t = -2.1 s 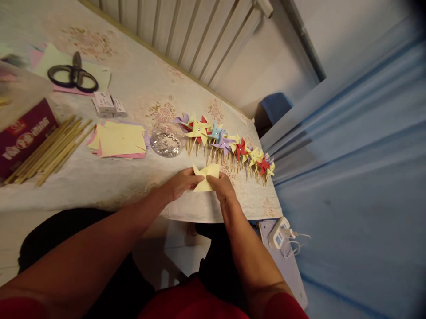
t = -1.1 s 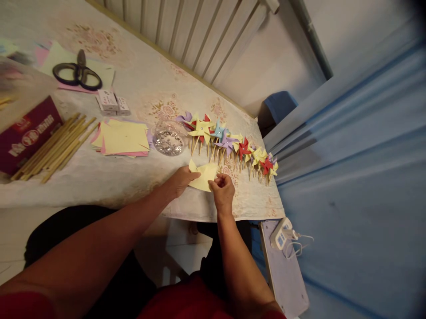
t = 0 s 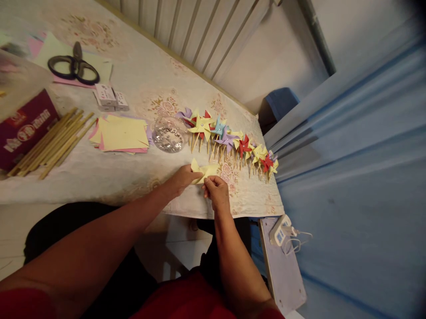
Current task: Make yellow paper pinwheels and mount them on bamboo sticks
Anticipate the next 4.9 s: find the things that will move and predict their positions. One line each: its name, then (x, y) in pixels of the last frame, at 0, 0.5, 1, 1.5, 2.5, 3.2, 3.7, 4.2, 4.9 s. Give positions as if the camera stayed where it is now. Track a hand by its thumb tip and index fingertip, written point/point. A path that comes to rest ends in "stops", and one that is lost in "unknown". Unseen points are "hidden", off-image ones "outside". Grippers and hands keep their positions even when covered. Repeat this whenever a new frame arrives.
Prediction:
yellow paper pinwheel: (204, 174) (204, 174) (203, 173) (203, 173) (207, 178) (206, 180) (205, 187) (206, 184) (202, 174)
left hand: (205, 177)/(206, 176) (204, 177)/(207, 174) (204, 176)/(206, 173) (204, 177)/(206, 174) (204, 180)/(207, 178) (203, 181)/(205, 179) (200, 188)/(204, 186) (207, 178)/(204, 178) (204, 175)/(205, 172)
right hand: (205, 178)/(206, 182) (205, 180)/(206, 183) (205, 179)/(206, 183) (203, 177)/(204, 183) (205, 178)/(205, 173) (209, 178)/(208, 174) (206, 183)/(210, 186) (209, 179)/(210, 182) (205, 174)/(206, 178)

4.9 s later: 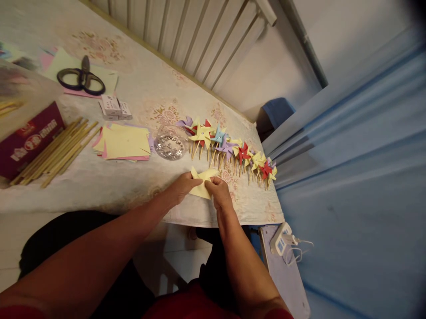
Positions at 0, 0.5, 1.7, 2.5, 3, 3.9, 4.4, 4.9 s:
right hand: (205, 182)/(206, 186) (213, 180)/(208, 180) (212, 188)/(208, 187) (209, 187)/(209, 184) (209, 185)/(205, 187) (208, 185)/(203, 192) (220, 191)/(221, 188) (211, 194)/(208, 191)

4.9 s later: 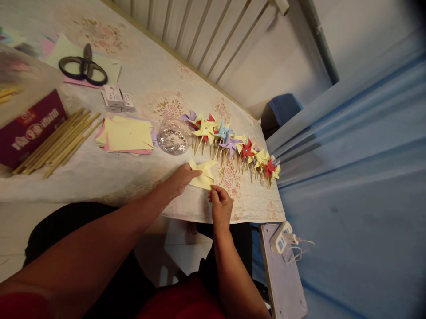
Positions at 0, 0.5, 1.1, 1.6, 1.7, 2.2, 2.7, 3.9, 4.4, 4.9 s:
right hand: (213, 190)/(210, 187) (212, 189)/(208, 184) (204, 181)/(202, 182) (205, 179)/(201, 181) (205, 179)/(201, 181) (208, 177)/(205, 181) stops

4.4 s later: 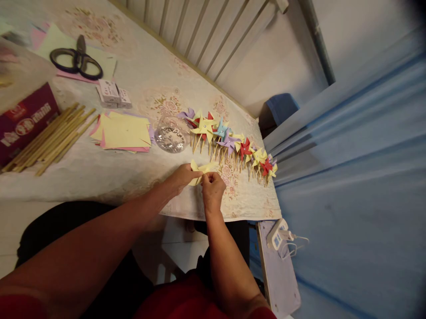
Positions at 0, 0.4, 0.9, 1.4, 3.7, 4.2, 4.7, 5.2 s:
small metal thumbtack: hidden hidden hidden hidden (169, 133) (217, 165) (205, 194) (205, 193)
right hand: (206, 175)/(203, 179) (206, 176)/(203, 179) (214, 173)/(213, 175) (204, 177)/(204, 179) (174, 132)/(171, 133) (218, 165)/(219, 167) (209, 194)/(206, 195) (208, 194)/(205, 195)

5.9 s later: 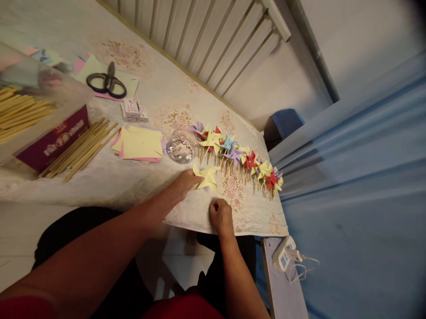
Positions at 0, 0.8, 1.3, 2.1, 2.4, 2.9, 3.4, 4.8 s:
small metal thumbtack: (210, 194) (208, 180) (207, 181) (207, 182) (207, 182) hidden hidden hidden
right hand: (215, 205)/(211, 208) (211, 181)/(208, 184) (211, 182)/(208, 185) (210, 183)/(207, 187) (210, 183)/(207, 187) (209, 183)/(206, 185) stops

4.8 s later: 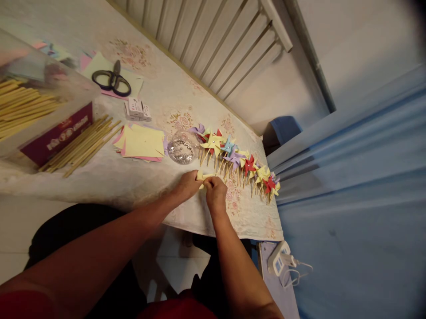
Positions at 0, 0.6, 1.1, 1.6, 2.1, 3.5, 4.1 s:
right hand: (206, 182)/(204, 185) (206, 181)/(205, 184) (206, 181)/(205, 183) (206, 181)/(204, 183) (205, 180)/(207, 180) (207, 182)/(208, 185) (209, 192)/(207, 196)

